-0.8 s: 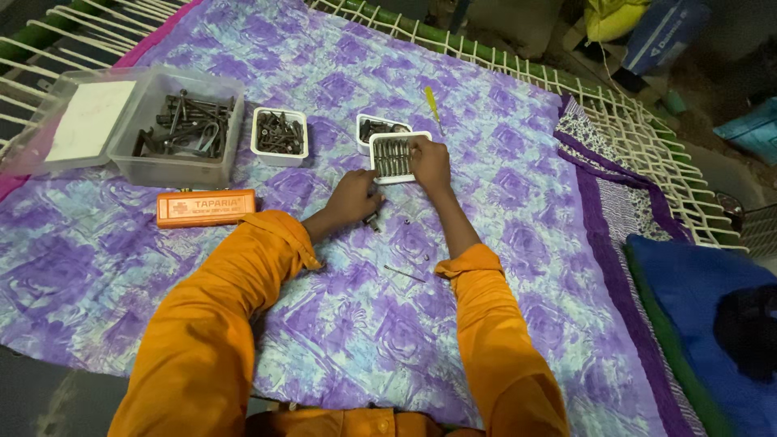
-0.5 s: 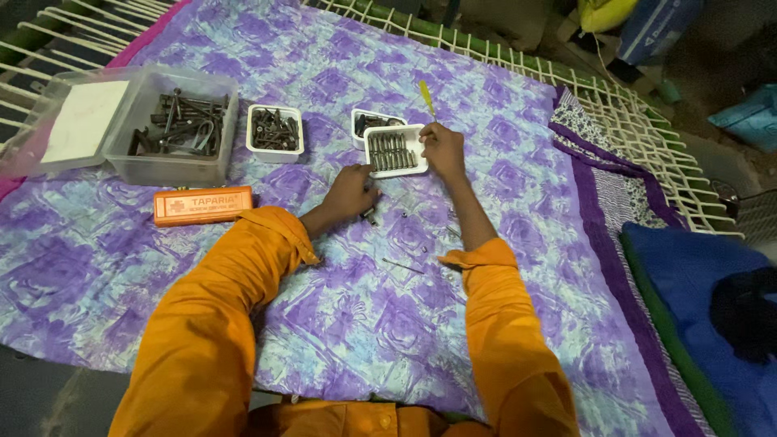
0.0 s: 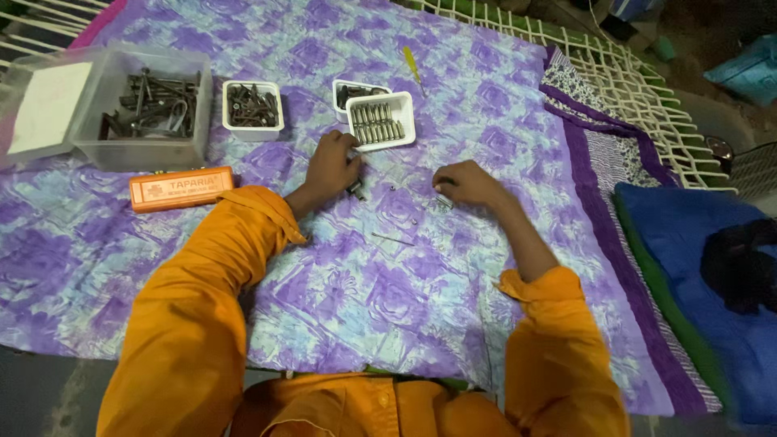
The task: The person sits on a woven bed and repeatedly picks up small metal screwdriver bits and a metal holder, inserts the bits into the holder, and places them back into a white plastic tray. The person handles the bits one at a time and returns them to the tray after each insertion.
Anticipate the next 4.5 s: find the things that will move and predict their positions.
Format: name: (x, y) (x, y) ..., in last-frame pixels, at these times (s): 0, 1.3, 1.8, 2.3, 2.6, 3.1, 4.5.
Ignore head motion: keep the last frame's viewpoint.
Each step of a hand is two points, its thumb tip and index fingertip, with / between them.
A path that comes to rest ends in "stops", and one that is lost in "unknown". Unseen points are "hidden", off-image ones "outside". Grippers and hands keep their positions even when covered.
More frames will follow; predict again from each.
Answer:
thin metal bolt: hidden hidden hidden hidden (371, 198) (383, 178) (398, 184)
small silver metal sleeve: hidden hidden hidden (410, 186) (431, 171) (441, 168) (410, 185)
left hand: (358, 161)/(355, 146) (375, 187)/(373, 182) (374, 180)/(373, 178) (369, 194)/(376, 188) (364, 202)/(375, 197) (375, 185)/(380, 177) (392, 190)/(397, 183)
right hand: (437, 187)/(435, 182) (416, 182)/(431, 190) (411, 184)/(412, 182) (402, 190)/(402, 183) (417, 173)/(417, 168) (446, 153)/(440, 163) (411, 187)/(409, 188)

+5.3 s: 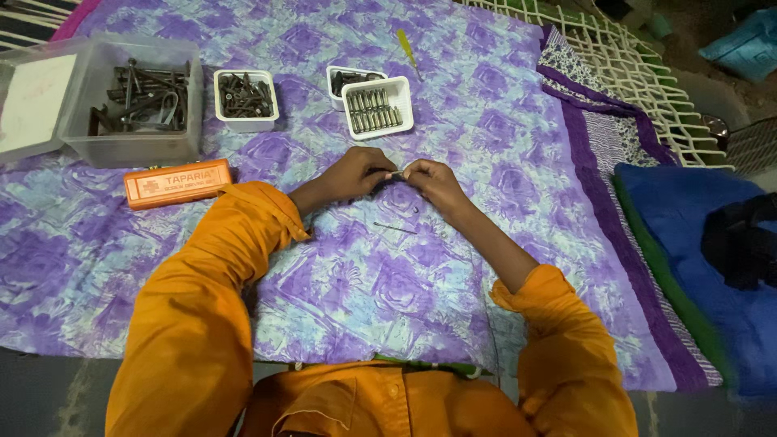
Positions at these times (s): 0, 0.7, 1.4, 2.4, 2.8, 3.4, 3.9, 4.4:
tiny metal nut: hidden (400, 189) (408, 179) (406, 178) (406, 179) (405, 180) (408, 179) (402, 169)
left hand: (389, 178)/(395, 171) (384, 163)/(389, 157) (389, 178)/(392, 173) (390, 177)/(394, 174) (390, 178)/(394, 177) (392, 182)/(397, 180) (392, 180)/(394, 177) (386, 172)/(388, 168)
right hand: (406, 176)/(405, 178) (399, 191)/(399, 184) (409, 179)/(407, 172) (403, 186)/(405, 174) (400, 189)/(404, 180) (403, 185)/(403, 175) (402, 183)/(405, 175) (448, 249)/(440, 236)

